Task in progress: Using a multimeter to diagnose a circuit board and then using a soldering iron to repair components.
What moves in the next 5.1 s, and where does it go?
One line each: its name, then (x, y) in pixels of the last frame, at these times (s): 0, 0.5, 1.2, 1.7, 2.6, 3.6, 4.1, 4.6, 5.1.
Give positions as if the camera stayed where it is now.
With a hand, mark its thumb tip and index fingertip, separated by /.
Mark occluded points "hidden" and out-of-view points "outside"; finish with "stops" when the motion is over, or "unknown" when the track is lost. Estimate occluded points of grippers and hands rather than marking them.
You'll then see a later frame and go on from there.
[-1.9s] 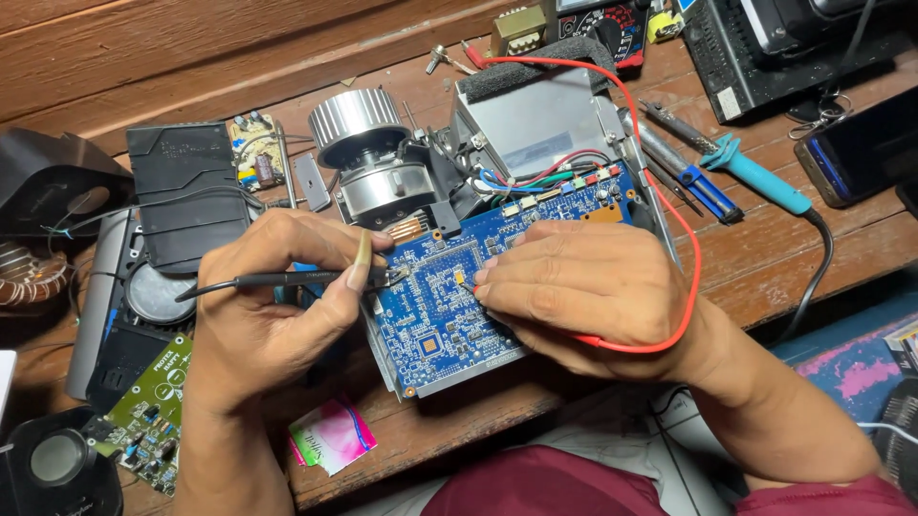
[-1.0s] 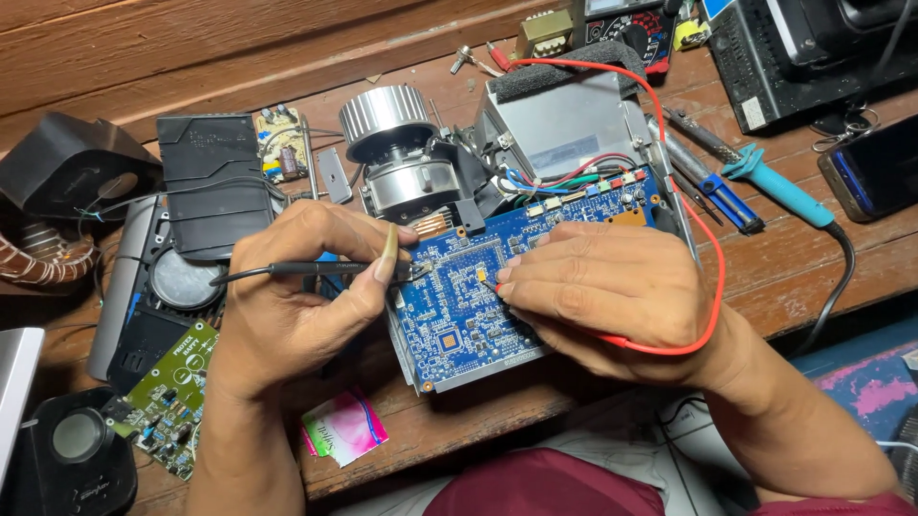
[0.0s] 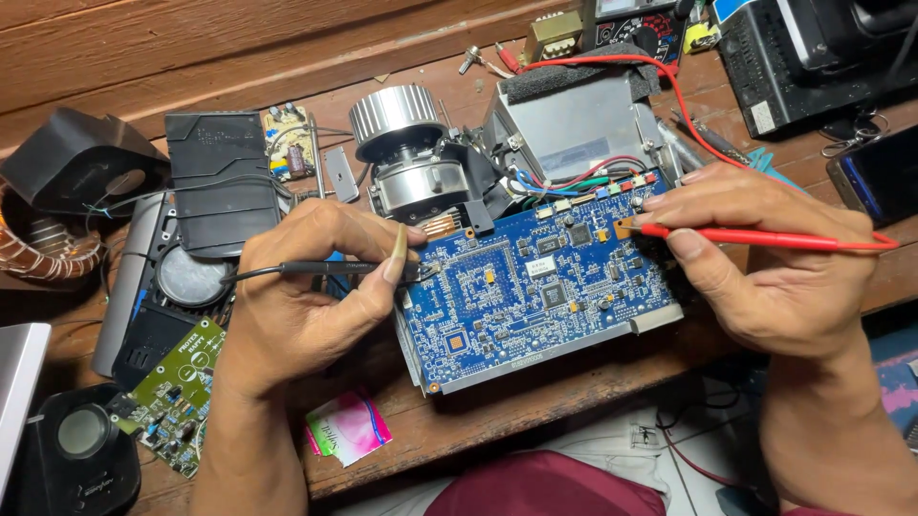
red multimeter probe: (739, 236) (715, 241) (707, 246) (708, 246) (768, 270) (754, 290) (754, 290) (752, 290) (752, 301)
right hand: (673, 222)/(663, 216) (652, 229)/(644, 215) (650, 229)/(638, 222) (649, 228)/(638, 220) (707, 250)/(694, 249) (688, 267)/(683, 261) stops

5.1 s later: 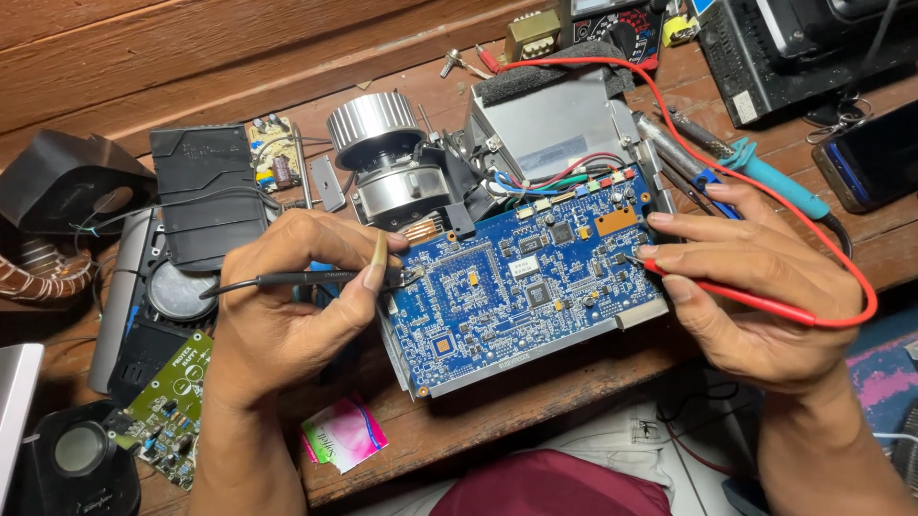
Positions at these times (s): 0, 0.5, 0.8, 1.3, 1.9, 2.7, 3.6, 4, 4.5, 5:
red multimeter probe: (732, 294) (710, 321) (707, 323) (708, 324) (727, 317) (510, 351) (484, 366) (486, 365) (539, 354) (807, 189)
black multimeter probe: (320, 277) (321, 276) (320, 277) (320, 276) (323, 278) (322, 281) (321, 280) (322, 278) (322, 276) (214, 220)
left hand: (381, 265)/(369, 280) (382, 264)/(368, 282) (381, 263)/(367, 281) (382, 262)/(369, 280) (373, 278)/(374, 274) (363, 277)/(352, 285) (379, 276)/(370, 276) (381, 273)/(372, 274) (385, 262)/(376, 277) (251, 192)/(254, 196)
right hand: (669, 264)/(663, 262) (650, 290)/(644, 286) (651, 296)/(644, 284) (652, 292)/(644, 283) (651, 286)/(646, 281) (447, 358)/(428, 342) (431, 364)/(409, 353) (440, 360)/(414, 349) (493, 370)/(463, 351) (799, 234)/(738, 177)

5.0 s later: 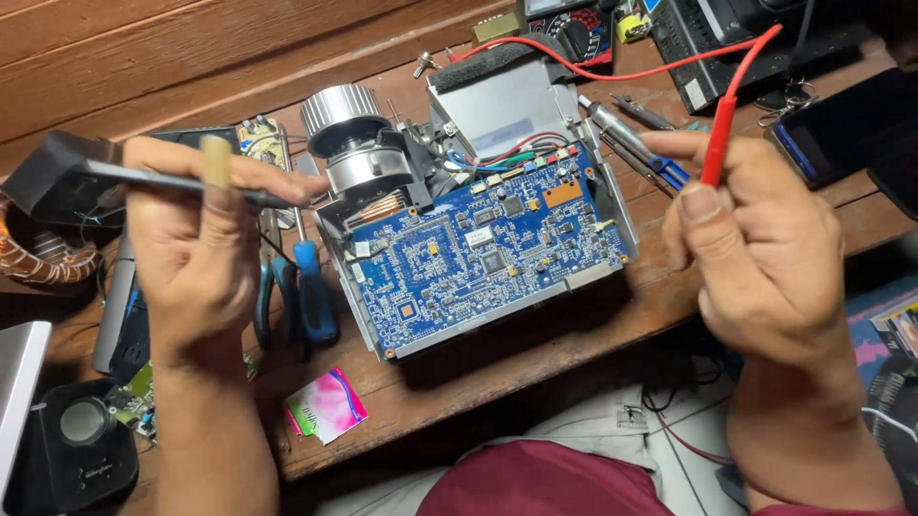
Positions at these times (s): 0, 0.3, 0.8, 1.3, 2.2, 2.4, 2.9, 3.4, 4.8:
red multimeter probe: (716, 151) (757, 125) (697, 161) (655, 198) (647, 202) (648, 189) stops
black multimeter probe: (186, 185) (228, 135) (273, 200) (275, 207) (282, 220) stops
turquoise-handled soldering iron: (653, 119) (653, 119) (653, 119) (653, 119) (653, 119) (653, 119) (653, 119) (700, 143) hidden
left hand: (219, 161)/(224, 168) (219, 167)/(241, 184) (259, 213)/(256, 207) (270, 215)/(255, 218) (278, 281)/(256, 235) (426, 380)/(341, 267) (407, 295)/(333, 219) (407, 301)/(342, 230) (443, 325)/(378, 270)
right hand: (694, 183)/(653, 142) (733, 150)/(737, 105) (686, 181)/(674, 151) (655, 190)/(633, 206) (674, 203)/(656, 221) (689, 203)/(677, 204) (684, 151)/(682, 144) (672, 130)/(669, 135) unknown

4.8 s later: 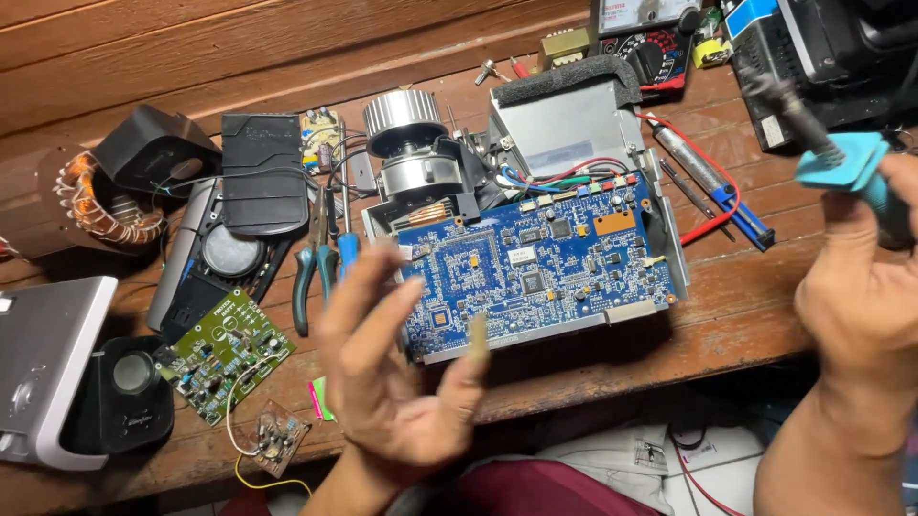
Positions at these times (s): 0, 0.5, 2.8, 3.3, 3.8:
black multimeter probe: (330, 211) (330, 211) (220, 204) (333, 331) (367, 350)
turquoise-handled soldering iron: hidden (625, 237) (845, 197) (766, 258) (722, 332)
left hand: (474, 341)/(418, 279) (649, 260)/(648, 223) (226, 191)/(230, 194) (392, 306)/(369, 305) (405, 328)/(400, 329)

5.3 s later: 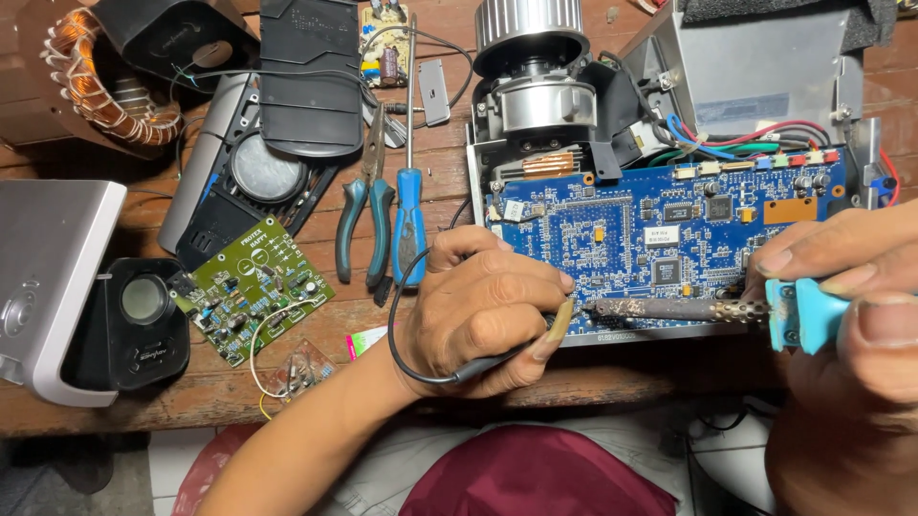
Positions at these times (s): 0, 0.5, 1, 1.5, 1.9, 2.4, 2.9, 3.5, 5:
right hand: (876, 286)/(827, 294) (867, 278)/(801, 273) (858, 265)/(803, 294) (873, 275)/(799, 280) (870, 273)/(820, 292) (867, 268)/(813, 286) (873, 271)/(815, 282) (862, 270)/(806, 289) (869, 272)/(822, 292)

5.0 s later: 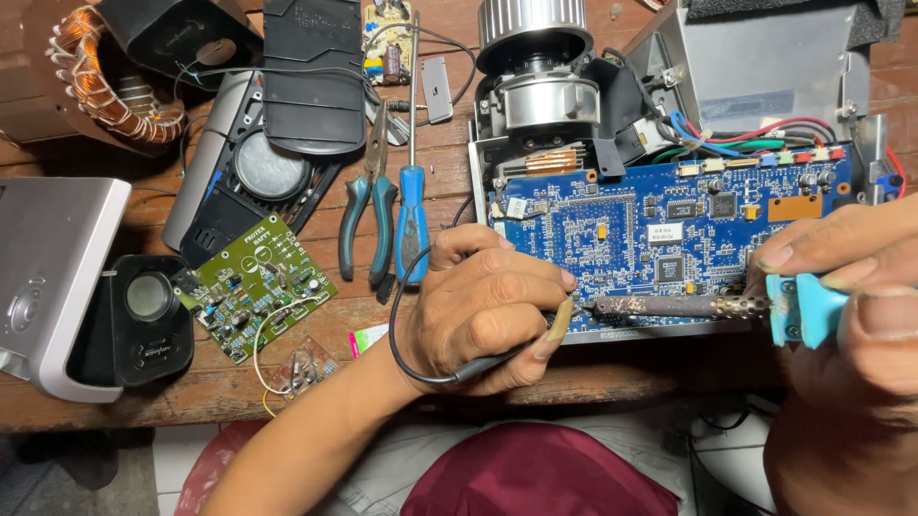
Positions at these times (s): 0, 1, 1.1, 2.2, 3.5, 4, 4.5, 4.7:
black multimeter probe: (498, 354) (497, 355) (497, 355) (498, 354) (500, 348) (493, 335) (449, 336) (470, 350)
turquoise-handled soldering iron: (806, 310) (807, 309) (806, 309) (807, 307) (828, 302) (829, 297) (833, 296) (822, 292)
left hand: (548, 337)/(538, 329) (547, 336)/(538, 329) (547, 336)/(537, 329) (549, 339)/(537, 330) (553, 334)/(538, 332) (544, 322)/(534, 325) (503, 326)/(491, 316) (527, 332)/(521, 346)
right hand: (876, 270)/(828, 291) (872, 263)/(829, 286) (871, 267)/(824, 291) (884, 279)/(841, 289) (842, 271)/(805, 277) (887, 262)/(811, 273) (912, 261)/(862, 269) (914, 256)/(856, 267)

